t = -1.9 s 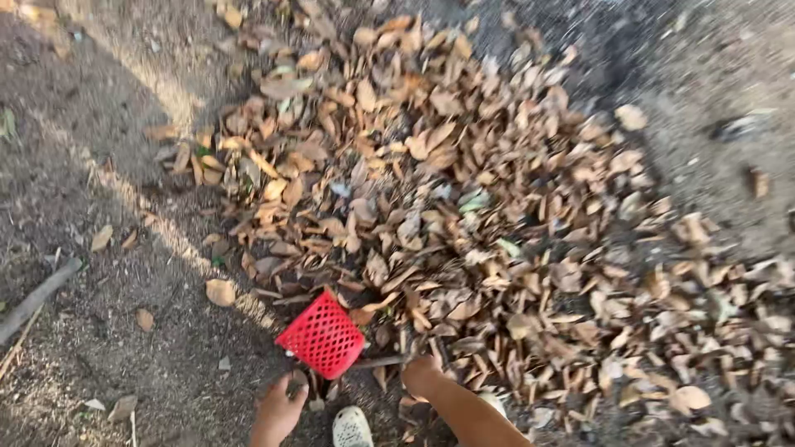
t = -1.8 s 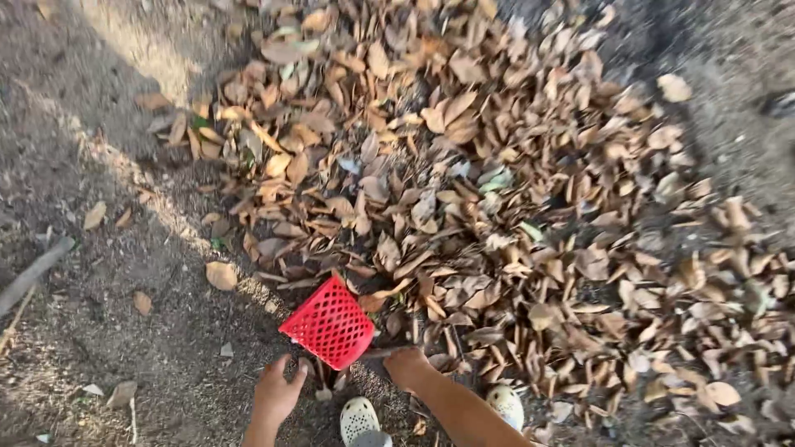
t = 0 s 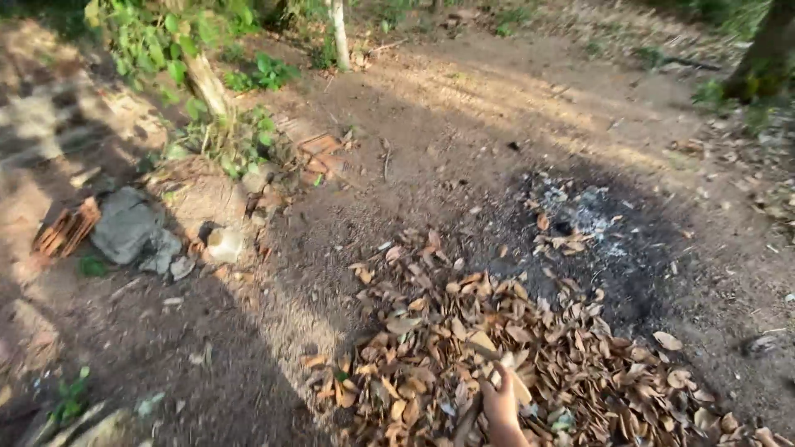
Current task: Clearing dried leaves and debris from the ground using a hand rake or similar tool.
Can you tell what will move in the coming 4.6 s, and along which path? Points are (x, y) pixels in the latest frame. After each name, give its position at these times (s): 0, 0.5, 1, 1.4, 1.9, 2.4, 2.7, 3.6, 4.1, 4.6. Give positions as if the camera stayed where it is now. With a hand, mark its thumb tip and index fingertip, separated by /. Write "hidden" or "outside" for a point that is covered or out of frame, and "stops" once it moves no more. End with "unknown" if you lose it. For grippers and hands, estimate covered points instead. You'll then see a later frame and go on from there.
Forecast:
red plastic basket: hidden hidden hidden (273, 222) (328, 163) (385, 138) (388, 129) (386, 141) hidden hidden
wooden hand rake: (494, 363) (458, 285) (408, 241) (425, 222) (446, 145) (464, 129) (463, 113) (482, 149) (507, 196) (500, 230)
right hand: (483, 375)/(497, 357) (457, 305)/(451, 309) (408, 268)/(409, 271) (415, 252)/(418, 256) (437, 170)/(443, 173) (450, 150)/(451, 154) (452, 132)/(452, 134) (467, 163)/(467, 166) (485, 203)/(485, 206) (486, 226)/(485, 229)

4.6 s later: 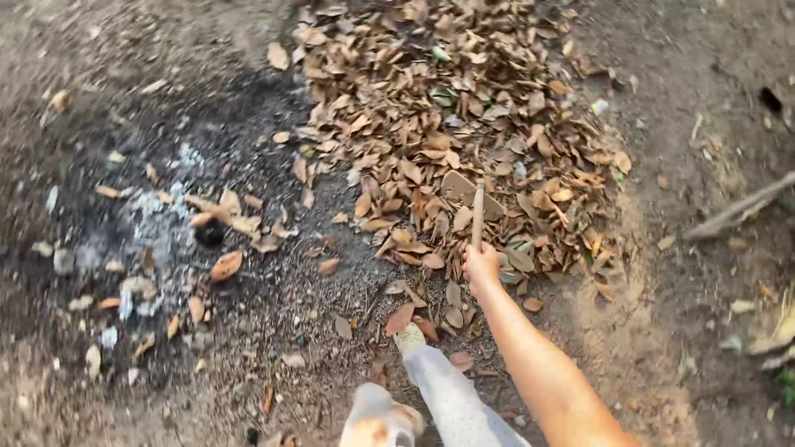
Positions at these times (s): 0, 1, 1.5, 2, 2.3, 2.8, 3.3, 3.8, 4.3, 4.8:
wooden hand rake: (477, 214) (526, 264) (454, 246) (515, 354) (463, 266) (501, 391) (472, 270) (504, 403) (482, 300) (437, 291)
pile of dried leaves: (453, 130) (453, 130) (431, 175) (451, 190) (448, 201) (450, 201) (451, 206) (447, 202) (438, 196) (429, 188)
left hand: (376, 436)/(370, 430) (406, 256)/(420, 244) (416, 261)/(422, 244) (407, 263)/(421, 251) (412, 263)/(430, 254) (414, 258)/(430, 248) (408, 263)/(413, 264) (413, 257)/(429, 252) (404, 282)/(421, 287) (397, 252)/(410, 257)
right hand: (469, 244)/(470, 243) (504, 278)/(509, 280) (438, 272)/(441, 274) (498, 342)/(496, 342) (445, 280)/(443, 284) (485, 371)/(481, 372) (452, 278)/(451, 280) (501, 384)/(500, 382) (461, 302)/(456, 303) (424, 281)/(418, 279)

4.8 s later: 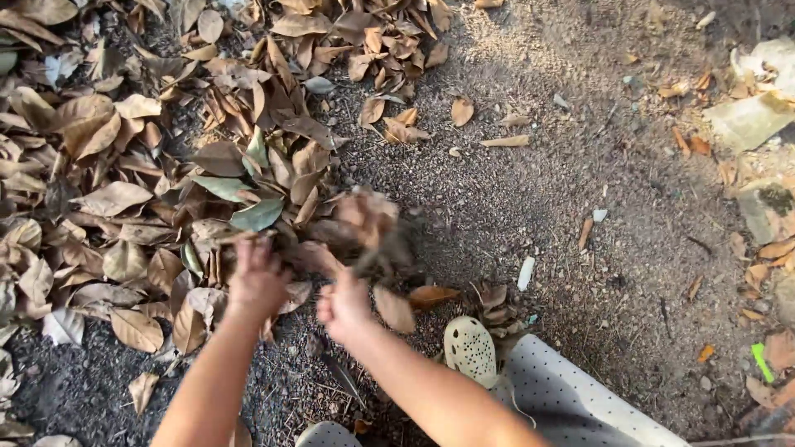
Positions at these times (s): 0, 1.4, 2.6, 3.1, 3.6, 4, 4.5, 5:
wooden hand rake: (370, 255) (276, 281) (426, 234) (226, 72) (519, 63) (501, 126) (368, 58) (354, 76)
pile of dried leaves: (168, 174) (72, 213) (112, 182) (119, 144) (119, 144) (119, 144) (170, 72) (150, 101)
left hand: (262, 296)/(289, 272) (282, 334)/(287, 304) (317, 308)/(337, 290) (203, 336)/(199, 309) (178, 291)/(177, 259) (329, 200)/(329, 180) (336, 221)/(328, 193) (332, 228)/(315, 199)
right hand: (341, 270)/(332, 280) (288, 309)/(284, 327) (406, 252)/(399, 265) (264, 145)/(274, 160) (518, 91)/(513, 102) (458, 140)/(457, 141) (376, 107)/(377, 122) (348, 105)/(351, 120)

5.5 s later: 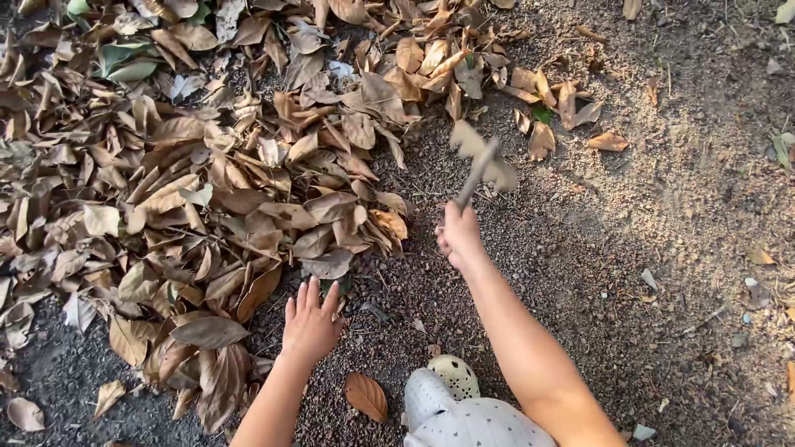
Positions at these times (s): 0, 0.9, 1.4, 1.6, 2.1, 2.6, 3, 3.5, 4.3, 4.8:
wooden hand rake: (476, 174) (643, 171) (522, 128) (418, 141) (440, 168) (374, 119) (385, 101) (431, 163) (431, 97) (335, 124)
pile of dried leaves: (205, 174) (205, 174) (255, 140) (252, 148) (190, 129) (190, 129) (190, 129) (178, 133) (143, 113) (161, 124)
left hand: (340, 319)/(333, 281) (352, 309)/(360, 283) (355, 313)/(359, 285) (356, 315)/(358, 284) (295, 323)/(293, 284) (74, 241)/(44, 174) (300, 178)/(281, 137) (300, 180)/(310, 177) (271, 177)/(263, 144) (270, 205)/(276, 185)
right hand: (449, 203)/(446, 213) (620, 182)/(610, 190) (490, 154)/(483, 165) (428, 193)/(427, 200) (424, 210)/(426, 218) (369, 164)/(371, 174) (420, 163)/(420, 164) (445, 220)/(442, 229) (428, 149)/(426, 159) (344, 170)/(350, 176)

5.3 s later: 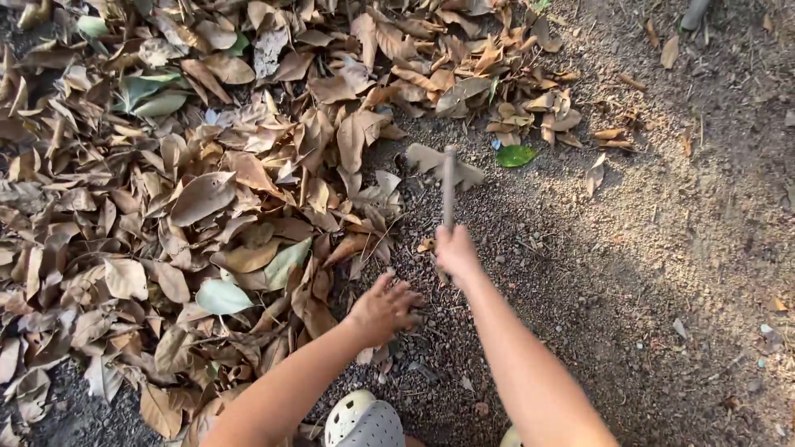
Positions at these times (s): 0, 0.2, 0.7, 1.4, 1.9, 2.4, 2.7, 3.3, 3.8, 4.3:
wooden hand rake: (448, 184) (382, 215) (435, 269) (426, 215) outside outside (690, 92) (669, 121) (652, 161) (636, 109)
pile of dried leaves: (199, 186) (198, 186) (177, 206) (155, 173) (289, 96) stops
left hand: (400, 331)/(426, 316) (326, 280)/(341, 266) (383, 366)/(400, 334) (364, 278)/(378, 252) (307, 224)/(293, 201) (292, 231)/(268, 199) (364, 203)/(362, 166) (526, 204)/(520, 178) (518, 200)/(511, 170) (505, 192)/(496, 164)
right hand: (438, 227)/(440, 238) (407, 267)/(411, 274) (430, 312)/(426, 321) (425, 270)/(432, 277) (403, 91)/(422, 85) (523, 53)/(531, 46) (670, 117)/(663, 129) (616, 129)/(611, 137) (615, 160)/(610, 167) (604, 139)/(599, 151)

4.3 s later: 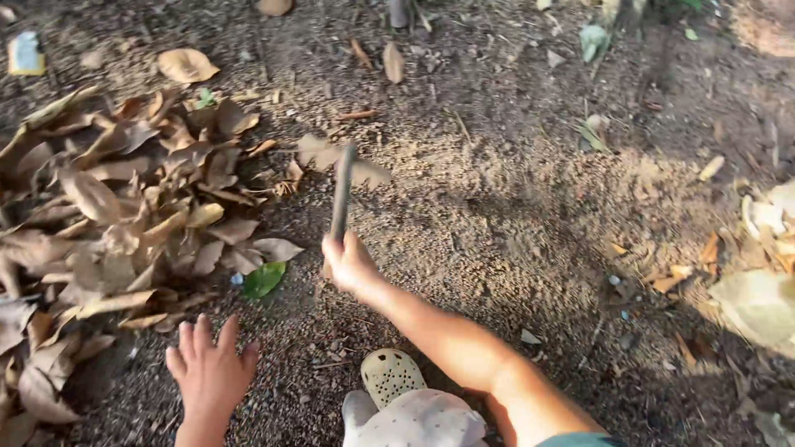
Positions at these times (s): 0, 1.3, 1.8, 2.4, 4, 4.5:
wooden hand rake: (343, 186) (612, 239) (783, 350) outside outside outside
left hand: (256, 342)/(232, 315) (402, 155)/(424, 120) (566, 239)/(605, 212) (693, 429)/(711, 407) (659, 427)/(670, 415) (655, 427)/(671, 411)
right hand: (323, 238)/(330, 248) (578, 270)/(574, 279) (726, 388)/(721, 392) outside outside outside

